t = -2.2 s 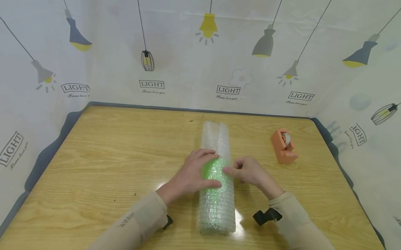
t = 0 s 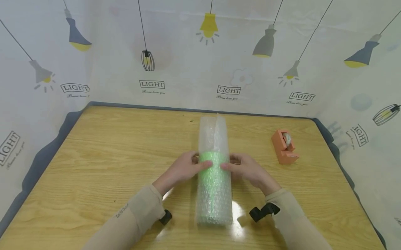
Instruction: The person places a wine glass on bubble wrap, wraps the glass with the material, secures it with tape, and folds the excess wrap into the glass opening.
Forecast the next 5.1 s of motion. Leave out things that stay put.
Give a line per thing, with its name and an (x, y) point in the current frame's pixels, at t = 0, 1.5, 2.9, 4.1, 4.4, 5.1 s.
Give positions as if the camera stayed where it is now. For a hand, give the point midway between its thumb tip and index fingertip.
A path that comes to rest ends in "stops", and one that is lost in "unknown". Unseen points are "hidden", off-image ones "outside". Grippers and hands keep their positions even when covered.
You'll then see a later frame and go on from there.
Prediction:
green glass in bubble wrap: (214, 172) (216, 132) (215, 131) (213, 136) stops
left hand: (206, 155) (210, 131) (208, 133) (205, 129) (204, 130) (201, 138)
right hand: (222, 159) (223, 132) (223, 129) (217, 129) stops

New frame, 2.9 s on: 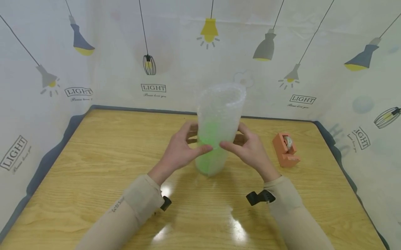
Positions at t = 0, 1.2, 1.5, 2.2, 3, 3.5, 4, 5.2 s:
green glass in bubble wrap: (216, 133) (214, 139) (212, 139) (213, 138) (214, 139) (213, 141) stops
left hand: (209, 135) (205, 131) (205, 133) (202, 141) (208, 142) (207, 142) (208, 143) (210, 129)

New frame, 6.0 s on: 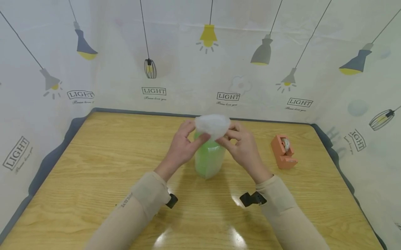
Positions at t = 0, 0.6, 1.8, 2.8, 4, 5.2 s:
left hand: (209, 128) (209, 131) (206, 139) (207, 147) (211, 146) (209, 150)
right hand: (216, 136) (221, 128) (217, 133) (217, 136) (216, 138) (216, 142)

